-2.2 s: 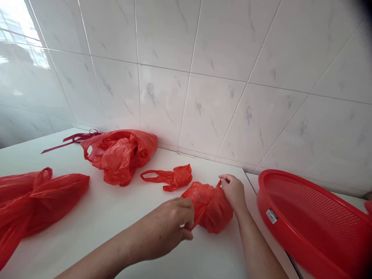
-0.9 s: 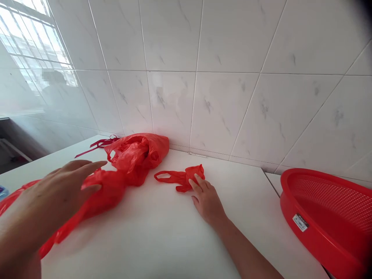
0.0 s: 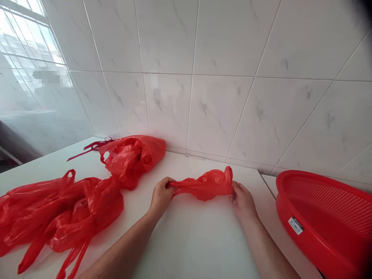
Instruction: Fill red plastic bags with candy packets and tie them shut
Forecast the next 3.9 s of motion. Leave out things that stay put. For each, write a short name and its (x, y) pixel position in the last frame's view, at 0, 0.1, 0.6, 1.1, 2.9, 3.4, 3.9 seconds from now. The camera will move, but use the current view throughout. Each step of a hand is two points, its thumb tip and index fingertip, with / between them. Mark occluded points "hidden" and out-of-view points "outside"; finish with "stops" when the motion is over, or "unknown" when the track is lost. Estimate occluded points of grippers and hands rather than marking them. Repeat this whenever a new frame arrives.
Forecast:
small red plastic bag: (208, 185) (207, 186) (203, 187) (195, 189) (191, 188) (197, 200) (205, 210)
left hand: (174, 188)/(176, 186) (173, 186)/(172, 184) (180, 186)/(178, 185) (179, 186)/(178, 191) (193, 201)/(203, 203) (177, 211)/(184, 209) unknown
right hand: (231, 182)/(230, 183) (232, 182)/(231, 182) (225, 181)/(223, 182) (212, 191)/(215, 183) (209, 195)/(206, 202) (214, 189)/(214, 204) (218, 205)/(207, 202)

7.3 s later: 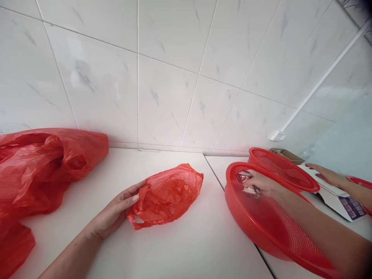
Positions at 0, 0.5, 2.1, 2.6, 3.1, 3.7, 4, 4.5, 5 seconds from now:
small red plastic bag: (169, 195) (161, 207) (161, 200) (158, 201) (162, 201) (167, 179) (164, 195) (163, 201) (167, 198)
handful of candy packets: (249, 184) (175, 187) (150, 205) (150, 205) (150, 205) hidden hidden hidden hidden
left hand: (141, 194)/(152, 181) (140, 198)/(153, 181) (138, 196)/(149, 179) (137, 198)/(147, 180) (136, 215)/(130, 195) (115, 142)/(115, 132) (138, 142)/(147, 133) (164, 170)/(168, 172) (156, 162)/(152, 170)
right hand: (247, 175)/(244, 172) (175, 185)/(171, 172) unknown

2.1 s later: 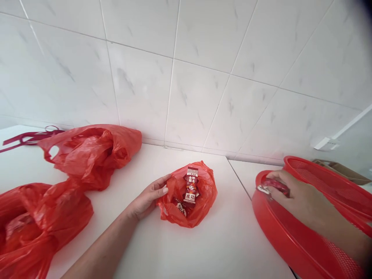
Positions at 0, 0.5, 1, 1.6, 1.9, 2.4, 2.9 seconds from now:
small red plastic bag: (188, 197) (186, 197) (189, 197) (198, 177) (200, 192) (197, 198) (198, 195)
left hand: (169, 189)/(178, 175) (168, 191)/(175, 175) (166, 206)/(160, 187) (159, 138)/(158, 130) (180, 140)/(188, 132) (197, 168)/(201, 170) (189, 160)/(185, 167)

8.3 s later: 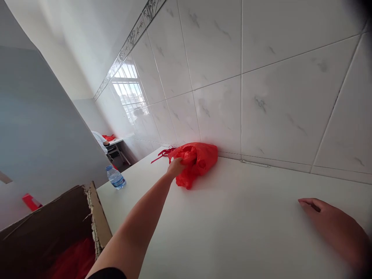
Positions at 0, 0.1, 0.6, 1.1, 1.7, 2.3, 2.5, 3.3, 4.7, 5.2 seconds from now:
thin red plastic bag: (187, 161) (184, 164) (196, 170) (218, 193) (237, 219) (277, 192) (267, 203) (259, 235) (284, 244) (320, 263)
long crumpled red plastic bag: hidden hidden (190, 174) (200, 193) (198, 191) (179, 187) (177, 195) stops
left hand: (188, 163)/(186, 158) (181, 156)/(179, 155) (186, 161)/(187, 162) (198, 185)/(196, 183) (219, 201)/(228, 194) (218, 185)/(218, 179) (252, 195)/(242, 183) (250, 199)/(253, 207) (250, 198)/(248, 208) (301, 272)/(292, 218)
right hand: (302, 203)/(299, 205) (301, 204)/(300, 205) (265, 196)/(263, 201) (238, 215)/(233, 214) (258, 212)/(257, 210) (307, 219)/(299, 203) (295, 246)/(274, 209) (287, 240)/(296, 216) (321, 236)/(327, 242) (362, 245)/outside

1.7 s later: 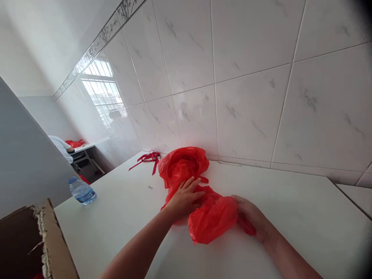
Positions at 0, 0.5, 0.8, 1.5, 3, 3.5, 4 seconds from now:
thin red plastic bag: (214, 218) (246, 188) (238, 199) (232, 230) (251, 234) (276, 244) (256, 247)
long crumpled red plastic bag: (177, 195) (158, 194) (155, 202) stops
left hand: (198, 202)/(206, 194) (197, 187)/(197, 181) (226, 193)/(218, 183) (224, 197)/(228, 204) (224, 196)/(223, 206) (263, 256)/(255, 210) (235, 207)/(234, 208)
right hand: (231, 208)/(230, 207) (268, 208)/(262, 195) (260, 234)/(244, 203) (253, 230)/(260, 207) (276, 221)/(281, 225) (301, 223)/(311, 232) (286, 238)/(273, 225)

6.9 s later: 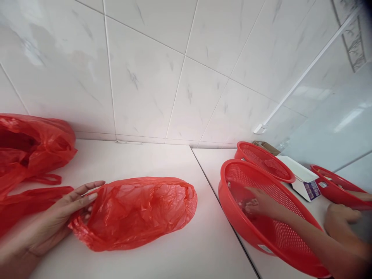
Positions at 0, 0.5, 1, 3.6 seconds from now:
few red candy packets: hidden hidden (236, 180) (146, 207)

